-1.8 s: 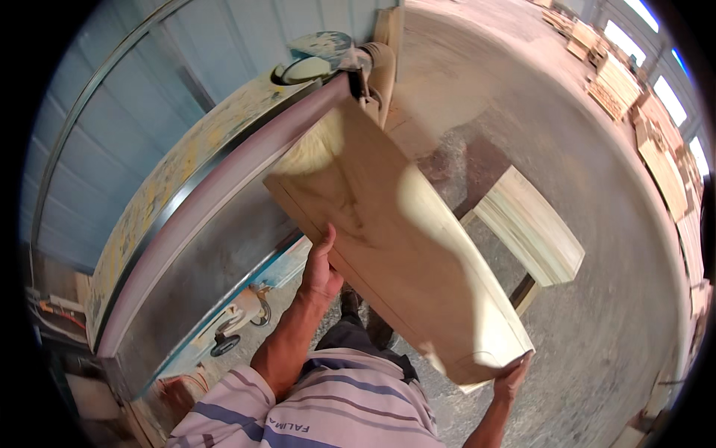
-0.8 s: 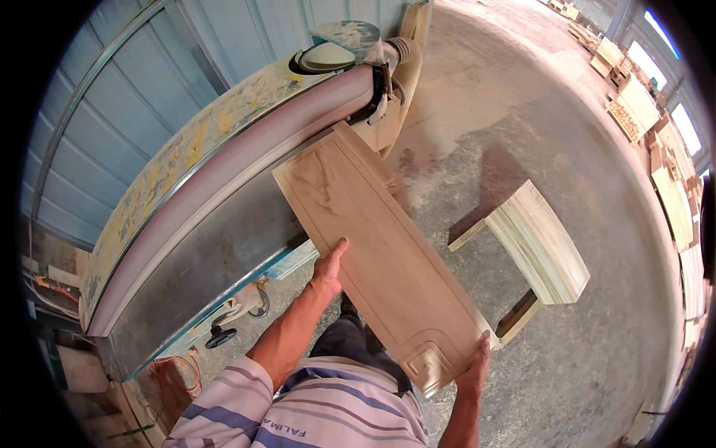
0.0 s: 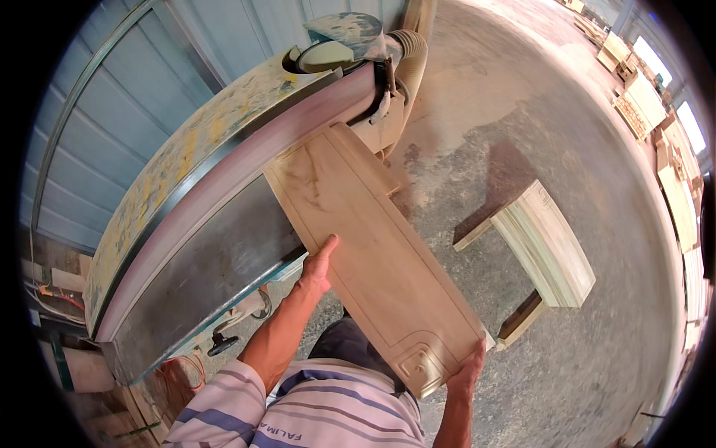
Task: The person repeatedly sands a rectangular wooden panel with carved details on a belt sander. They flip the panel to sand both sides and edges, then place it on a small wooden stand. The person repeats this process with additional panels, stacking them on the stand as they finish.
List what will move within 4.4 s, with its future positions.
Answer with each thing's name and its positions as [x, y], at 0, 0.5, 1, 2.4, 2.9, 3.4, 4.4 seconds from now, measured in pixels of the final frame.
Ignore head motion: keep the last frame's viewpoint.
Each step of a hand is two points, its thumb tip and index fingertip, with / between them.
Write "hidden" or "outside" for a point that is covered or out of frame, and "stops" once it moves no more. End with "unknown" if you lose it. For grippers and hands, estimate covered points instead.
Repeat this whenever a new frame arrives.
carved wooden panel: [378, 260] [379, 260] [379, 262] [376, 260] [378, 260] [391, 218] [464, 328]
left hand: [334, 238]/[338, 238] [335, 237]/[338, 237] [337, 238]/[339, 240] [335, 238]/[338, 241] [337, 237]/[340, 238] [345, 254]/[360, 233] [414, 325]/[422, 309]
right hand: [483, 341]/[472, 330] [484, 341]/[474, 330] [480, 341]/[472, 330] [482, 342]/[473, 333] [482, 341]/[472, 333] [495, 358]/[478, 356] [542, 348]/[527, 333]

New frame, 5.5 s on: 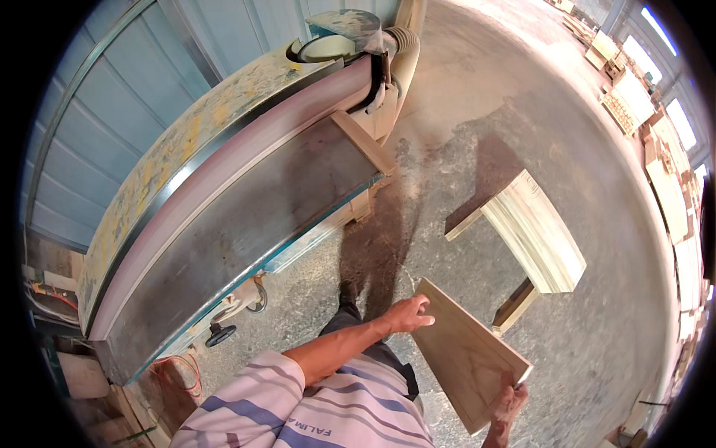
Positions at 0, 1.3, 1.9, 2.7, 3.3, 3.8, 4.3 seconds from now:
carved wooden panel: [468, 354] [392, 270] [385, 247] [374, 239] [376, 237] [376, 238] [383, 242]
left hand: [432, 322]/[425, 304] [342, 243]/[351, 244] [349, 235]/[349, 242] [339, 222]/[339, 227] [337, 221]/[339, 227] [337, 214]/[338, 221] [344, 228]/[341, 233]
right hand: [511, 376]/[507, 372] [502, 335]/[490, 332] [493, 322]/[474, 315] [481, 313]/[468, 307] [482, 312]/[467, 307] [482, 313]/[469, 307] [489, 321]/[474, 314]

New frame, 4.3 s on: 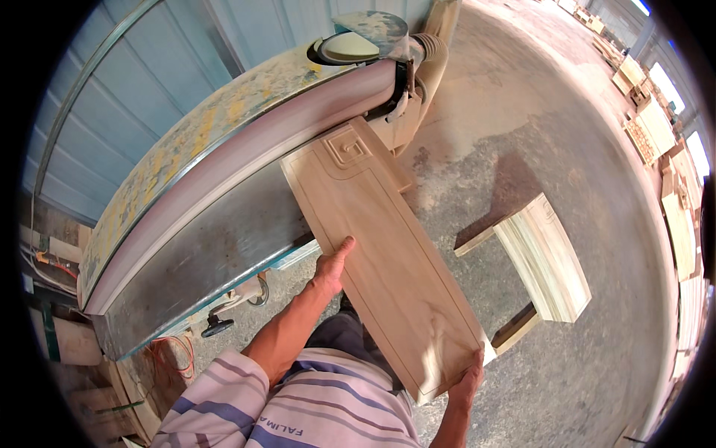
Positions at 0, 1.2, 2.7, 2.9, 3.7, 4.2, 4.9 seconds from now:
carved wooden panel: [388, 258] [381, 252] [478, 283] [461, 317] [456, 349] [474, 278] [439, 305]
left hand: [350, 239]/[347, 242] [343, 228]/[342, 231] [434, 306]/[435, 285] [417, 321]/[422, 304] [410, 336]/[418, 323] [428, 288]/[431, 263] [359, 228]/[375, 222]
right hand: [484, 350]/[471, 340] [476, 339]/[465, 333] [527, 355]/[514, 334] [544, 372]/[526, 336] [522, 386]/[510, 367] [491, 372]/[484, 362] [496, 398]/[487, 385]

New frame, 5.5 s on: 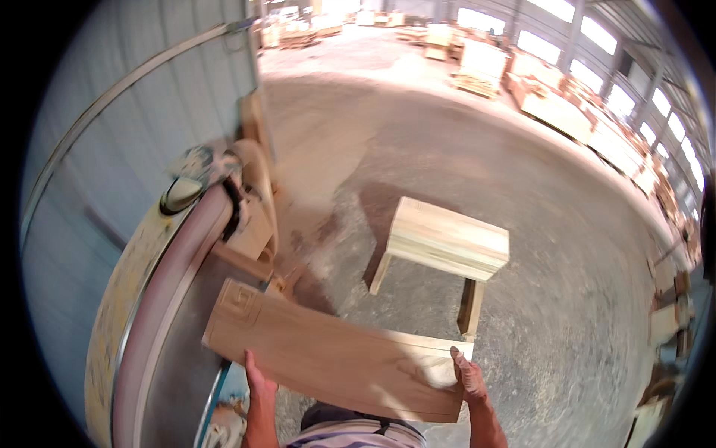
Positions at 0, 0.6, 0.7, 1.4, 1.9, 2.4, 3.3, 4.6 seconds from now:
carved wooden panel: [336, 361] [311, 345] [309, 341] [293, 333] [291, 333] [292, 333] [291, 332] [299, 346]
left hand: [247, 349]/[261, 339] [275, 345]/[281, 345] [272, 341]/[278, 343] [255, 331]/[263, 334] [255, 331]/[263, 334] [254, 331]/[261, 335] [256, 332]/[261, 333] [237, 333]/[246, 334]
right hand: [461, 355]/[452, 352] [435, 350]/[421, 348] [431, 347]/[415, 346] [415, 344]/[402, 343] [414, 343]/[403, 344] [414, 344]/[402, 343] [414, 342]/[400, 344] [387, 348]/[382, 357]

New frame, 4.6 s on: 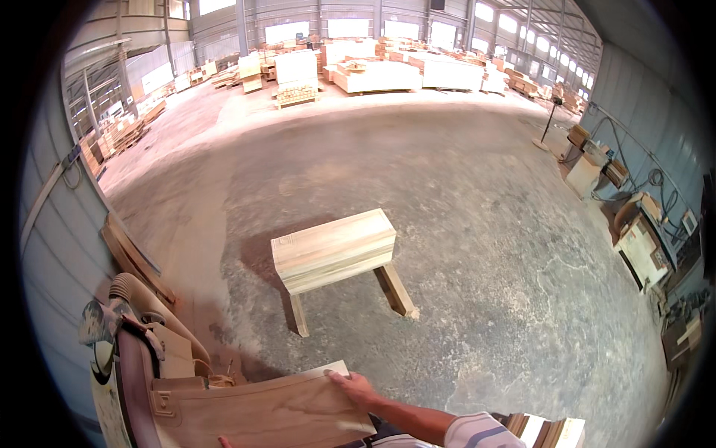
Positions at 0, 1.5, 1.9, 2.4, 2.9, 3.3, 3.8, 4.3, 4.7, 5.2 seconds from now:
carved wooden panel: [268, 417] [326, 387] [329, 392] [325, 388] [193, 393] [281, 427] [281, 421] [263, 417] [256, 419] [256, 417]
left hand: [220, 438]/[229, 433] [308, 419]/[298, 407] [309, 421]/[303, 408] [304, 415]/[298, 402] [180, 436]/[179, 421] outside [241, 446]/[245, 439] [240, 436]/[250, 433] [235, 436]/[246, 434] [234, 436]/[241, 434]
right hand: [332, 374]/[339, 382] [408, 330]/[369, 335] [385, 340]/[365, 347] [399, 337]/[372, 337] [392, 347]/[387, 355] [399, 342]/[383, 351] [393, 357]/[381, 355] [365, 362]/[357, 363] [355, 366]/[344, 367] [353, 366]/[347, 369]

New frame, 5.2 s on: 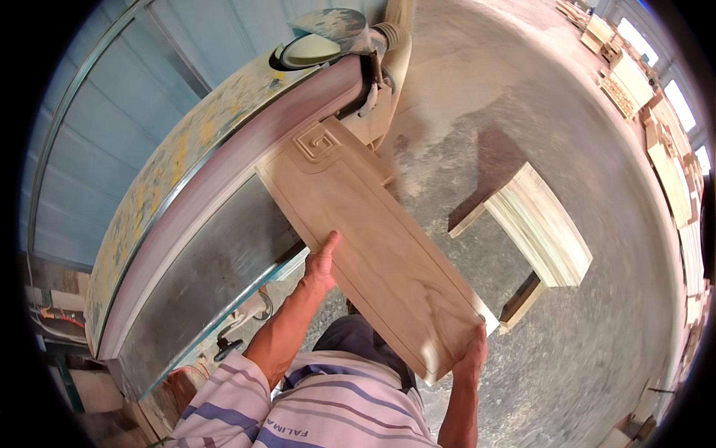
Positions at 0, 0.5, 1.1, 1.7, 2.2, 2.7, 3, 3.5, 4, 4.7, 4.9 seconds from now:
carved wooden panel: [377, 249] [399, 234] [526, 275] [532, 259] [559, 249] [581, 241] [578, 239] [580, 229] [563, 232] [546, 227] [544, 226]
left hand: [337, 234]/[337, 236] [341, 231]/[358, 221] [457, 88]/[465, 80] [473, 100]/[474, 95] [516, 117]/[510, 118] [535, 129]/[529, 133] [525, 137]/[520, 144] [511, 127]/[503, 137] [498, 146]/[489, 149] [503, 171]/[488, 172] [500, 174]/[485, 172]
right hand: [485, 324]/[473, 316] [494, 341]/[476, 335] [501, 393]/[504, 369] [534, 387]/[527, 372] [568, 359]/[553, 357] [603, 320]/[592, 322] [609, 313]/[598, 317] [618, 283]/[610, 290] [604, 287]/[598, 292] [596, 281]/[590, 286] [594, 278]/[588, 283]

